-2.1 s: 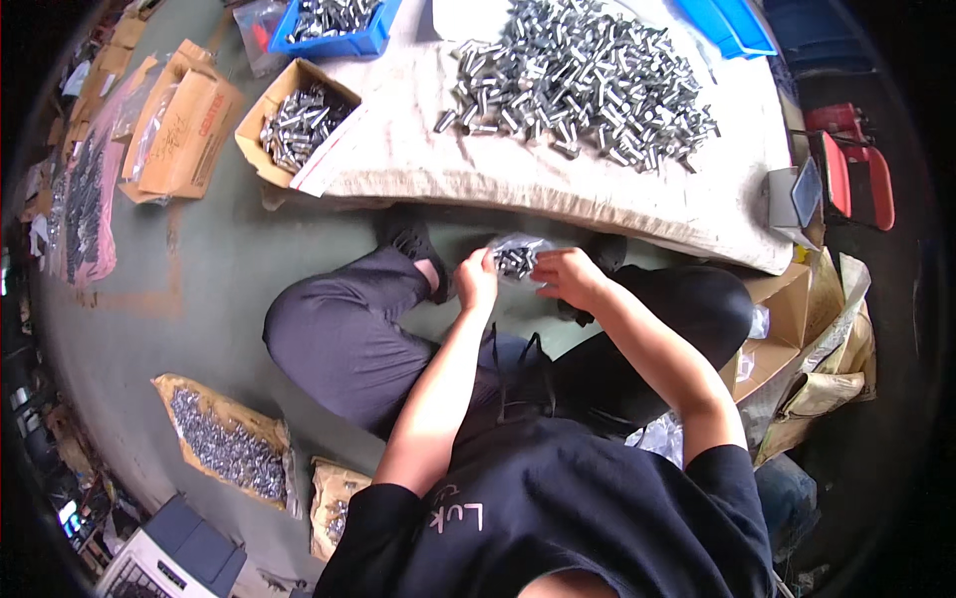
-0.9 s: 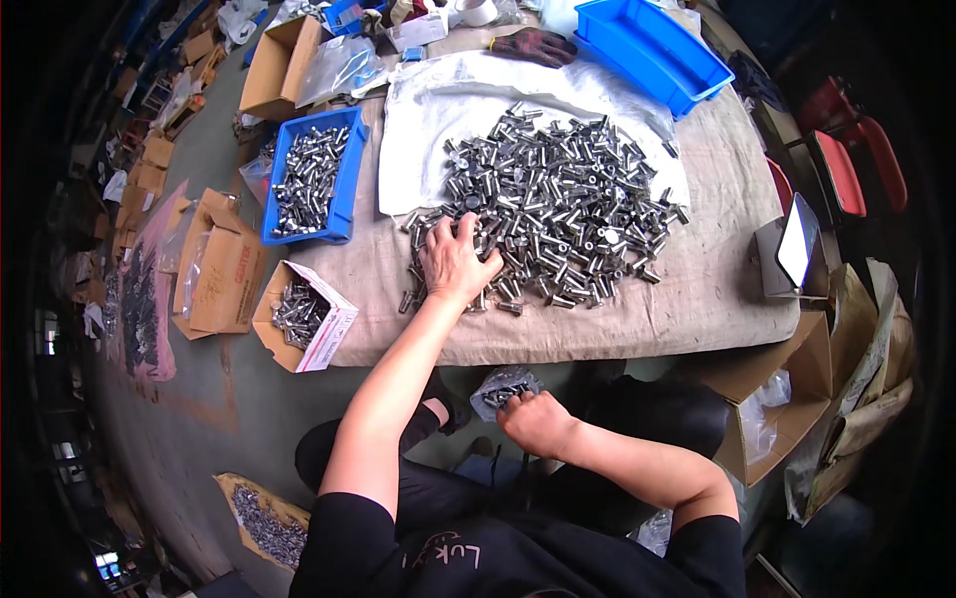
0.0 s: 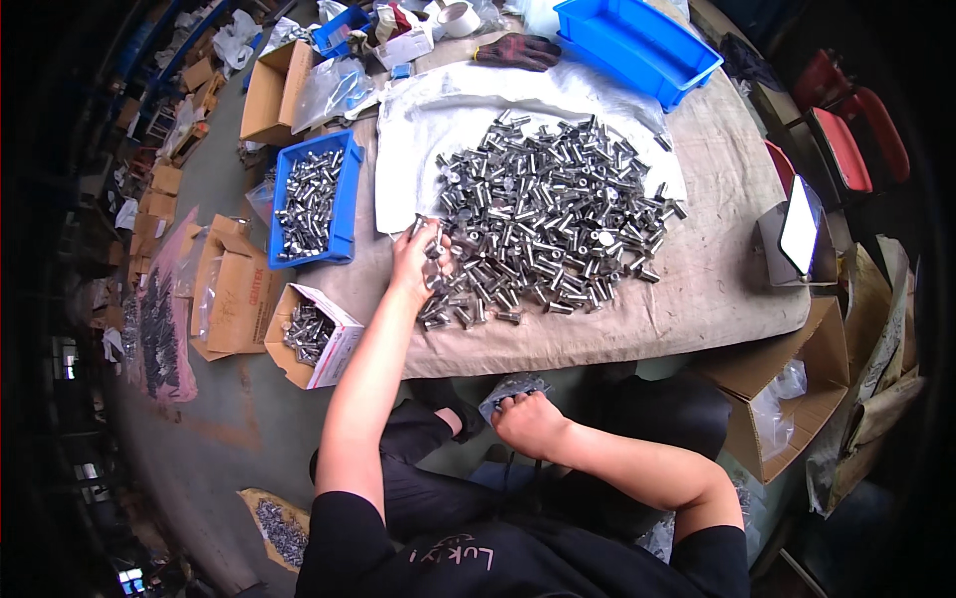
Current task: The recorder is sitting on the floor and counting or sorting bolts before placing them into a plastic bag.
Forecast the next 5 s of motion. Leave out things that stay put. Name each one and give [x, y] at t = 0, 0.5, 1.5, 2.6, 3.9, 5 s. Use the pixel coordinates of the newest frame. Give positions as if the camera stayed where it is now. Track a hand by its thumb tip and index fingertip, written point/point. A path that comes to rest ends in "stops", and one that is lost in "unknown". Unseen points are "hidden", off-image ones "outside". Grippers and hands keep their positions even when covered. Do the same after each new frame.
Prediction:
handful of steel bolts: [435, 251] [429, 216] [432, 418] [430, 477] [436, 480] [422, 493]
left hand: [433, 226]/[437, 225] [408, 196]/[422, 192] [399, 385]/[431, 393] [386, 445]/[431, 450] [403, 447]/[442, 448] [382, 452]/[429, 453]
right hand: [512, 429]/[508, 420] [509, 429]/[506, 422] [456, 414]/[432, 390] [440, 465]/[426, 453] [452, 467]/[449, 457] [451, 465]/[451, 461]

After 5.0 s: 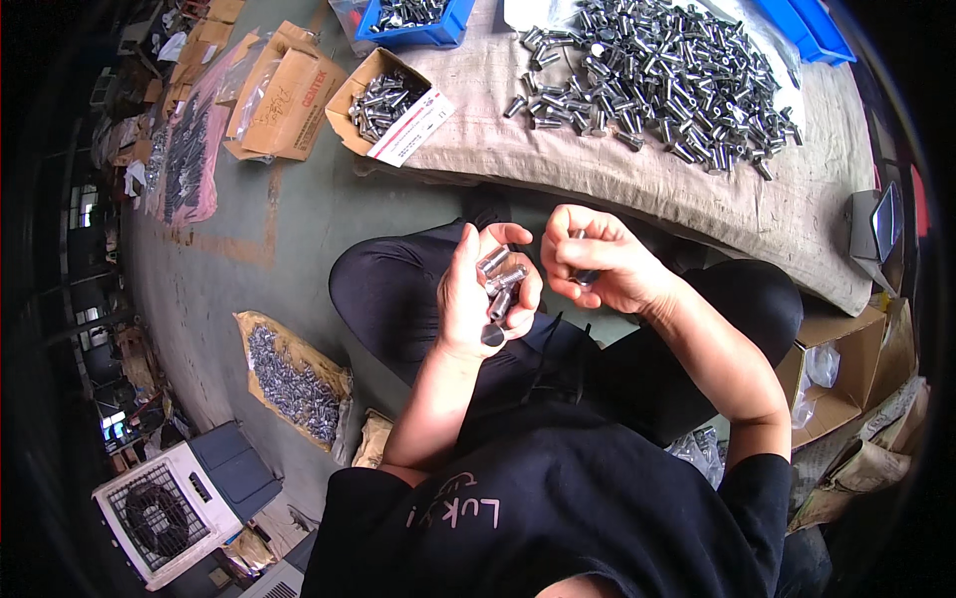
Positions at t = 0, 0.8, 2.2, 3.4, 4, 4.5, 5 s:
handful of steel bolts: [500, 289] [521, 278] [537, 275] [531, 271] [544, 256] [518, 272] [536, 256]
left hand: [462, 222]/[524, 238] [489, 227]/[521, 247] [540, 287]/[531, 266] [498, 233]/[516, 221] [489, 231]/[523, 234] [465, 232]/[507, 228] [506, 240]/[529, 237]
right hand: [562, 250]/[556, 250] [541, 278]/[543, 268] [535, 300]/[529, 262] [531, 279]/[520, 256] [589, 200]/[564, 207] [533, 286]/[516, 265] [544, 241]/[533, 231]

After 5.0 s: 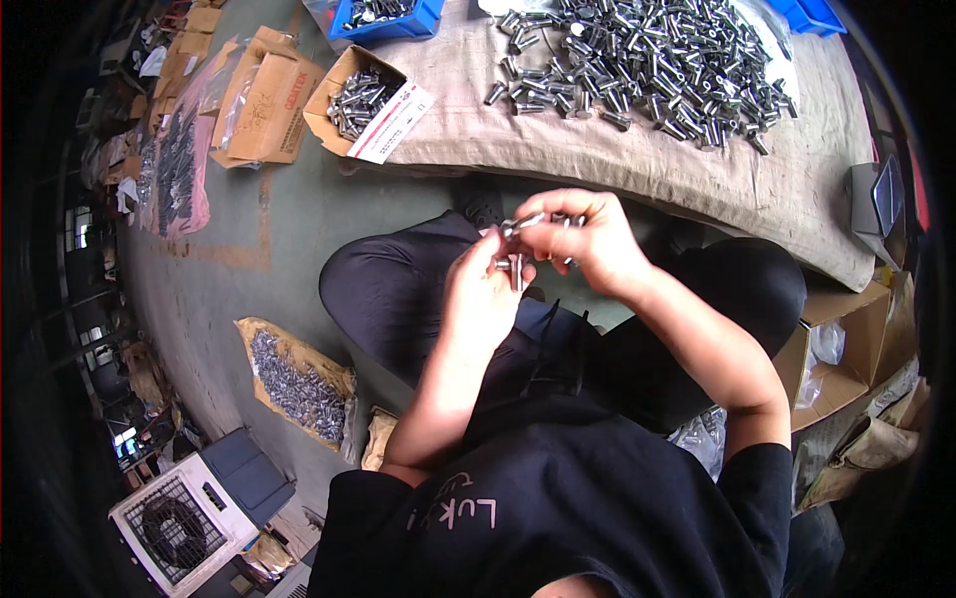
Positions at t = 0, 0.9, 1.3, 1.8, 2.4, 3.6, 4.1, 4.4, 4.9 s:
handful of steel bolts: [526, 247] [529, 251] [535, 247] [521, 259] [519, 249] [508, 246] [459, 248] [460, 250] [466, 241]
left hand: [494, 232]/[518, 228] [475, 229]/[498, 230] [489, 221]/[494, 217] [469, 244]/[470, 217] [440, 228]/[489, 211] [438, 234]/[487, 213] [391, 251]/[445, 214] [391, 261]/[442, 218] [408, 231]/[459, 207]
right hand: [531, 231]/[520, 222] [523, 262]/[508, 241] [516, 267]/[507, 240] [515, 271]/[505, 254] [524, 263]/[511, 241] [501, 259]/[492, 244] [452, 257]/[461, 233] [456, 260]/[468, 232] [457, 251]/[468, 222]

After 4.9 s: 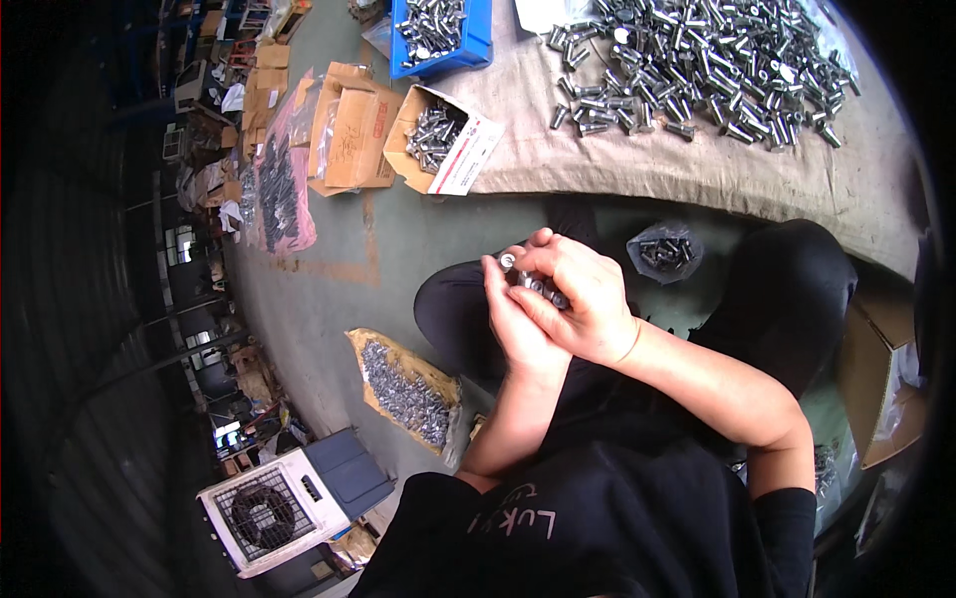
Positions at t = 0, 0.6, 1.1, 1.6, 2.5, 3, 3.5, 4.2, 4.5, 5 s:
handful of steel bolts: [532, 280] [560, 280] [588, 313] [585, 313] [558, 326] stops
left hand: [480, 270]/[526, 246] [552, 258]/[580, 264] [561, 264]/[598, 272] [564, 274]/[591, 271] [554, 292]/[562, 270] [552, 294]/[558, 267] [539, 293]/[553, 264] [547, 287]/[565, 264] [550, 294]/[560, 267] [539, 284]/[567, 269]
right hand: [521, 291]/[527, 266] [554, 327]/[552, 311] [588, 280]/[588, 269] [594, 280]/[587, 266] [596, 280]/[588, 263] [593, 291]/[587, 270] [597, 290]/[586, 255] [591, 282]/[581, 264] [589, 287]/[579, 268] [607, 259]/[613, 276]

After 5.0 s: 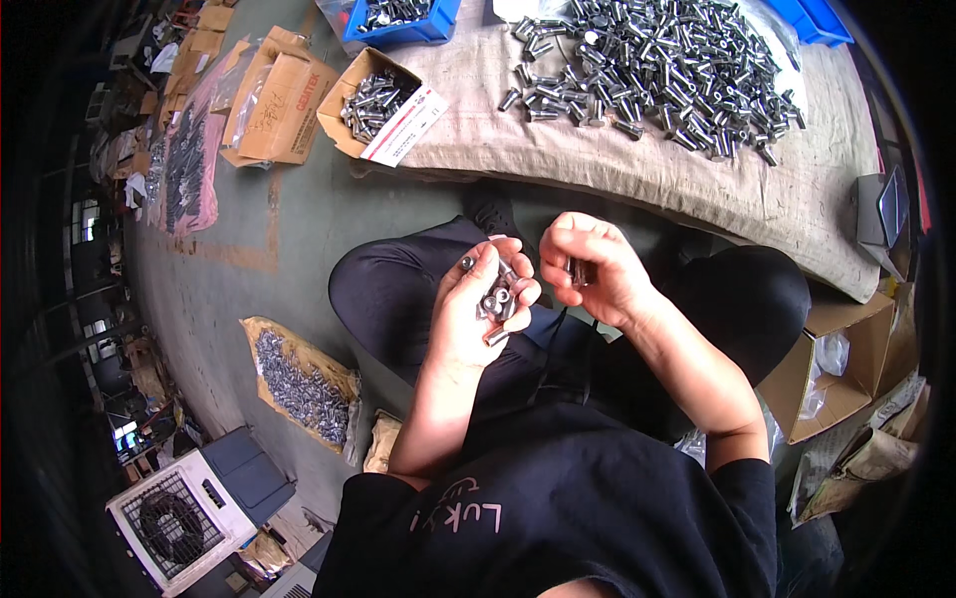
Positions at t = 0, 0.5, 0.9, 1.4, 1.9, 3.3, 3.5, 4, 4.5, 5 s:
handful of steel bolts: [497, 299] [502, 301] [503, 304] [488, 294] [492, 278] [498, 299] [492, 306] [492, 319] [491, 313] [483, 294]
left hand: [485, 251]/[515, 239] [489, 243]/[523, 240] [497, 254]/[524, 252] [515, 270]/[513, 238] [524, 275]/[519, 242] [527, 280]/[524, 230] [499, 268]/[514, 224] [511, 299]/[515, 231] [502, 296]/[527, 239] [502, 260]/[511, 241]
right hand: [561, 230]/[564, 248] [533, 282]/[523, 266] [542, 260]/[528, 236] [544, 249]/[533, 236] [557, 241]/[561, 249] [549, 241]/[548, 249] [568, 224]/[565, 247] [524, 291]/[510, 279] [541, 262]/[530, 249] [537, 266]/[529, 241]

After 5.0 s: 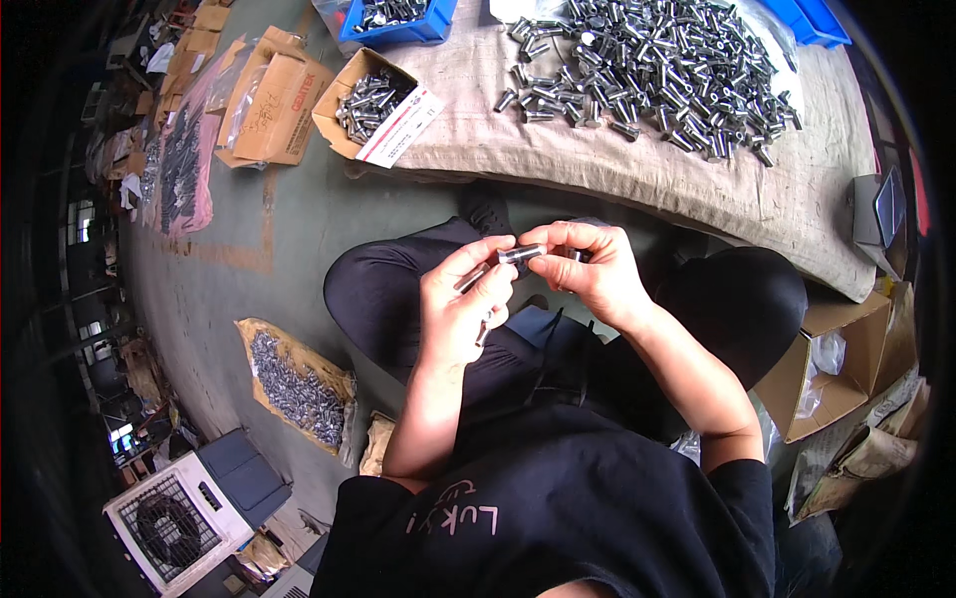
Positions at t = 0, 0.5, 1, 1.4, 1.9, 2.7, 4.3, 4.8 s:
handful of steel bolts: [480, 296] [478, 293] [492, 296] [498, 289] [484, 298] [468, 286] [574, 335] [569, 306]
left hand: [499, 262]/[508, 243] [504, 267]/[506, 242] [471, 236]/[508, 239] [469, 230]/[502, 240] [495, 253]/[507, 248] [456, 238]/[489, 236] [577, 329]/[587, 333] [570, 310]/[579, 299]
right hand: [534, 268]/[526, 242] [533, 264]/[524, 244] [523, 277]/[524, 277] [513, 292]/[509, 278] [541, 254]/[532, 239] [620, 213]/[594, 223] [535, 245]/[537, 231] [588, 253]/[591, 240]

